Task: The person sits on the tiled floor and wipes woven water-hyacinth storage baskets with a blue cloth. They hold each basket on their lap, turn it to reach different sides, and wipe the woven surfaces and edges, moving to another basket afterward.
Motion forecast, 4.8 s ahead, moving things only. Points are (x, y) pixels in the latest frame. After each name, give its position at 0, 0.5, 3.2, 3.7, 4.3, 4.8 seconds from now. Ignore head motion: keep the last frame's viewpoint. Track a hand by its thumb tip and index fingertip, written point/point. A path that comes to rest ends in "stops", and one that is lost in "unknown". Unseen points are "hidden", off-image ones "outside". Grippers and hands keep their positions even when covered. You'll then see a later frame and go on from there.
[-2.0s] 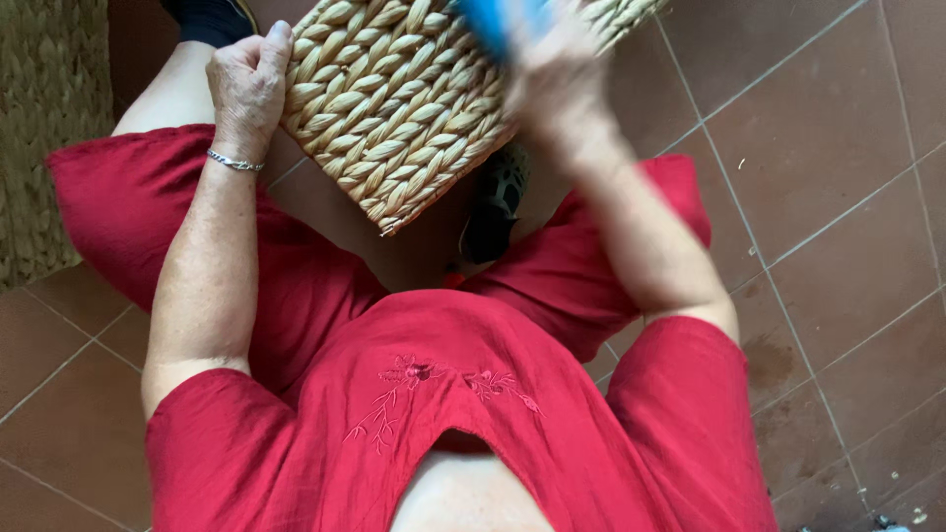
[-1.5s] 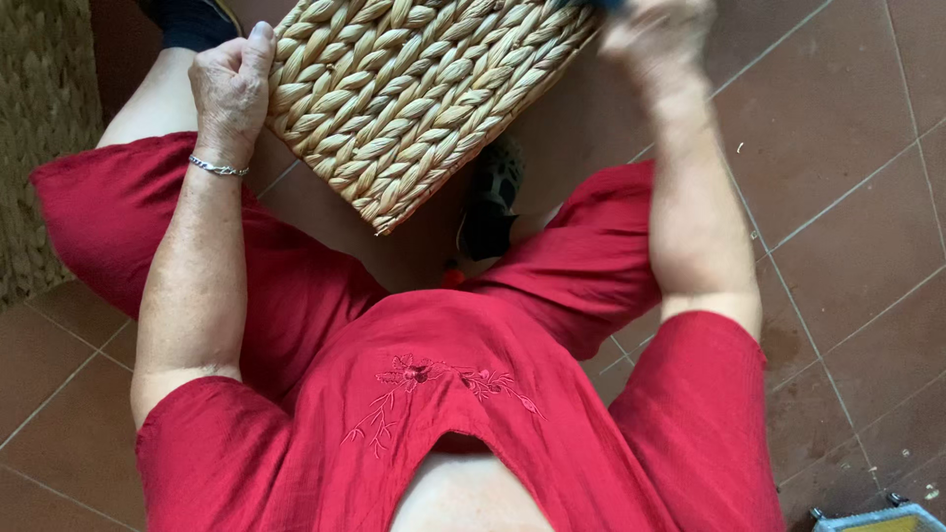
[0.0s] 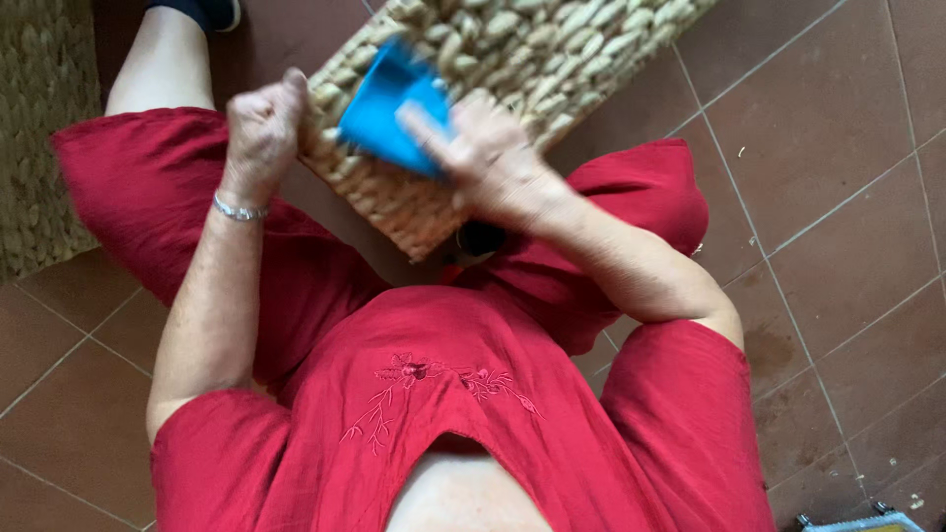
woven water-hyacinth basket: (495, 81) (481, 95) (413, 90) (419, 86) (461, 43) outside
blue cloth: (393, 112) hidden (361, 215) (514, 104) outside outside
left hand: (299, 77)/(301, 127) (332, 102)/(346, 137) (228, 46)/(256, 61) (251, 40)/(271, 54) outside outside
right hand: (458, 169)/(415, 110) (649, 6)/outside (411, 227)/(368, 204) unknown

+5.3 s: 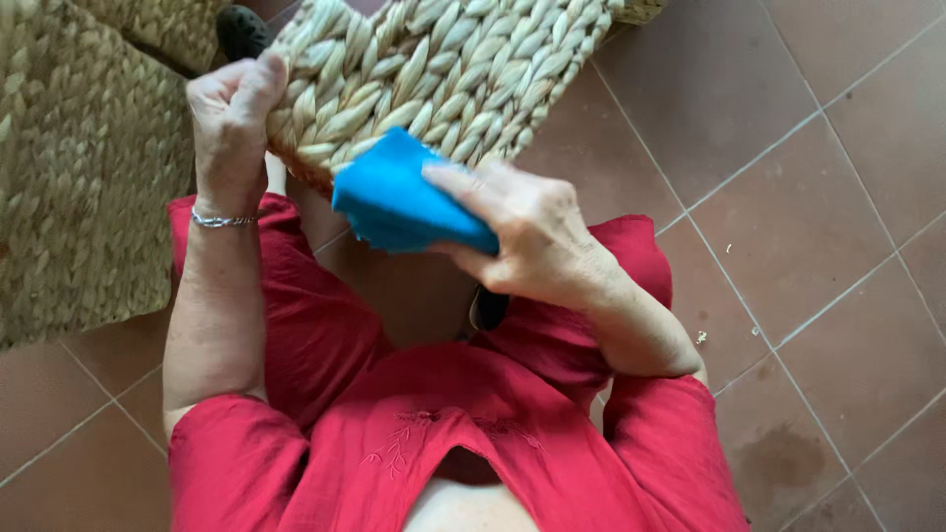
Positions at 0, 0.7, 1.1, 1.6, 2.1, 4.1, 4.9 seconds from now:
woven water-hyacinth basket: (436, 74) (422, 133) (423, 71) (395, 62) (393, 89) (390, 134) (399, 88)
blue cloth: (406, 199) outside (315, 115) (364, 94) outside hidden outside
left hand: (256, 63)/(271, 101) (285, 129)/(288, 169) (267, 117)/(294, 125) (271, 94)/(300, 101) (280, 81)/(305, 110) (255, 140)/(269, 175) (244, 110)/(276, 152)
right hand: (444, 227)/(436, 147) outside (366, 145)/(333, 105) (385, 149)/(371, 86) outside unknown

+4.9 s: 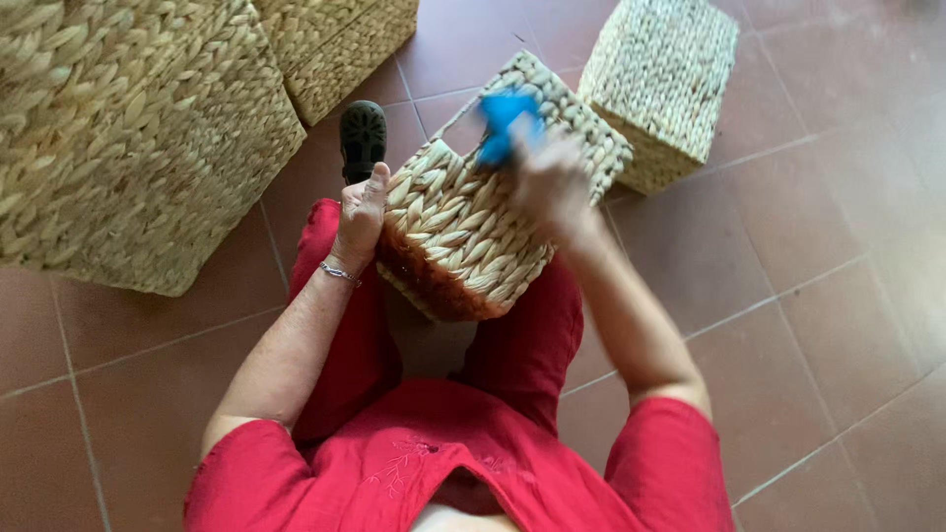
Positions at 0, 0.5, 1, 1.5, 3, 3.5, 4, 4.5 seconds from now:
woven water-hyacinth basket: (495, 192) (479, 195) (507, 174) (486, 185) (499, 219) (494, 190) (518, 163) (509, 164)
blue cloth: (507, 126) (543, 98) (438, 219) (537, 142) (524, 151) (584, 111) (461, 207) (522, 145)
left hand: (385, 170)/(390, 203) (398, 169)/(406, 190) (390, 168)/(399, 193) (382, 156)/(397, 172) (423, 136)/(426, 167) (416, 125)/(415, 155) (425, 120)/(417, 142) (426, 112)/(422, 131)
right hand: (534, 158)/(522, 122) (560, 121)/(557, 100) (483, 239)/(459, 205) (546, 170)/(547, 145) (515, 178)/(506, 141) (586, 142)/(593, 112) (510, 223)/(487, 189) (549, 185)/(535, 161)

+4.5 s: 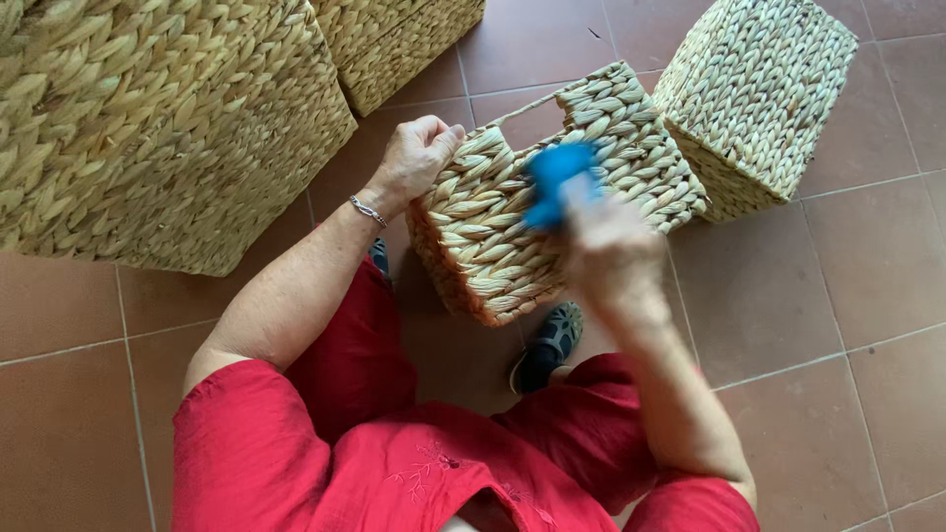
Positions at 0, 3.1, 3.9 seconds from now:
woven water-hyacinth basket: (547, 192) (495, 244) (482, 274)
blue cloth: (560, 182) (672, 256) (615, 260)
left hand: (463, 131)/(459, 149) (409, 175)/(409, 193) (509, 118)/(487, 152)
right hand: (585, 229)/(573, 201) (666, 232)/(680, 218) (626, 292)/(619, 244)

